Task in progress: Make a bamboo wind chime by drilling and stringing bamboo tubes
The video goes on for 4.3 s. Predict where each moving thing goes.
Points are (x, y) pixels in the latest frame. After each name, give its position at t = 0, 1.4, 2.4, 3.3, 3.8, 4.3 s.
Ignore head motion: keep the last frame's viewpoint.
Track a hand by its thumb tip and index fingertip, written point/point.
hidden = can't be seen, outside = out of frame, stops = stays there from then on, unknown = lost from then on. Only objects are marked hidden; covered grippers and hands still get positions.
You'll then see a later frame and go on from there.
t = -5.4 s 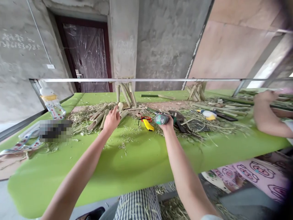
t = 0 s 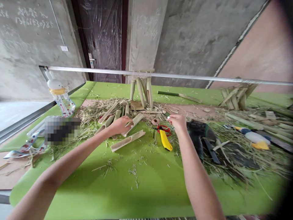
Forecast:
left hand: (131, 126)/(134, 123) (150, 122)/(154, 113) (153, 121)/(153, 124) (108, 78)/(110, 80) unknown
right hand: (168, 118)/(167, 116) (160, 120)/(159, 119) (159, 121)/(159, 121) (161, 124)/(160, 120) (162, 123)/(163, 117) (166, 134)/(166, 133)

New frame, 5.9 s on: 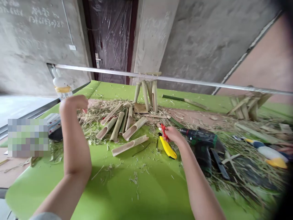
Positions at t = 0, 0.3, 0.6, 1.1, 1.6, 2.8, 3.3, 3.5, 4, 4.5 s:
thin dark bamboo strip: (141, 150) (141, 150) (141, 150) (142, 148) (142, 132) (134, 123) (137, 124) stops
red-handled scissors: (164, 132) (154, 134) (155, 133) (156, 129) (153, 131) stops
right hand: (159, 130)/(162, 133) (157, 133)/(156, 133) (158, 136)/(157, 136) (158, 131)/(157, 128) (149, 148)/(150, 148) (140, 137)/(139, 137) (144, 137)/(142, 136) stops

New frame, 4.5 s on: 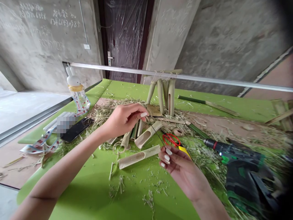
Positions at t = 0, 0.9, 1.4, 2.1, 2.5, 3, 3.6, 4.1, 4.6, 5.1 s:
thin dark bamboo strip: (156, 132) (156, 133) (153, 140) (152, 141) (151, 141) (149, 137) (156, 132) (164, 126) hidden hidden
left hand: (145, 113)/(148, 118) (143, 119)/(149, 123) (150, 127)/(148, 130) (144, 125)/(145, 132) (146, 126)/(144, 133) (144, 119)/(141, 122) (112, 101)/(111, 98) (149, 122)/(153, 124) (134, 127)/(135, 133) (126, 110)/(126, 116)
right hand: (168, 152)/(165, 151) (169, 153)/(166, 153) (160, 155)/(155, 150) (166, 150)/(158, 149) (165, 150)/(159, 149) (163, 155)/(152, 153) (175, 145)/(165, 144) (189, 128)/(179, 127) (198, 141)/(190, 139) (193, 145)/(183, 143)

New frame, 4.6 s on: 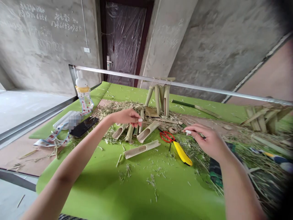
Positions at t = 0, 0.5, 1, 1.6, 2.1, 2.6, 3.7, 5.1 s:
notched bamboo tube: (142, 149) (142, 149) (142, 149) (142, 149) (142, 149) (153, 144) (163, 134) (167, 142)
left hand: (141, 121)/(141, 126) (132, 109)/(132, 114) (156, 131)/(163, 127) (151, 133)/(151, 134) (145, 128)/(150, 129) (151, 132)/(159, 137) (158, 131)/(156, 135) (151, 129)/(156, 132)
right hand: (189, 132)/(183, 132) (185, 135)/(178, 135) (180, 135)/(172, 134) (172, 136)/(163, 137) (159, 147)/(153, 141) (168, 143)/(166, 134) (160, 136)/(161, 124) (164, 135)/(163, 126)

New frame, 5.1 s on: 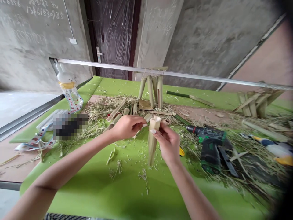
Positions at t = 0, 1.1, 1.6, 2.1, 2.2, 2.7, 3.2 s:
green and black cordless drill: (211, 142) (211, 143) (234, 163) (240, 183) (228, 175) (204, 165) (206, 160)
notched bamboo tube: (153, 138) (146, 152) (148, 148) (145, 148) stops
left hand: (139, 124)/(145, 127) (151, 158)/(152, 152) (139, 151)/(146, 143) (136, 151)/(144, 144) (135, 151)/(145, 144) (134, 152)/(146, 144) (133, 152)/(145, 144)
right hand: (151, 130)/(152, 120) (201, 142)/(203, 143) (219, 163)/(213, 150) (226, 204)/(213, 184) (221, 200)/(206, 180) (204, 189)/(197, 180) (203, 184)/(202, 178)

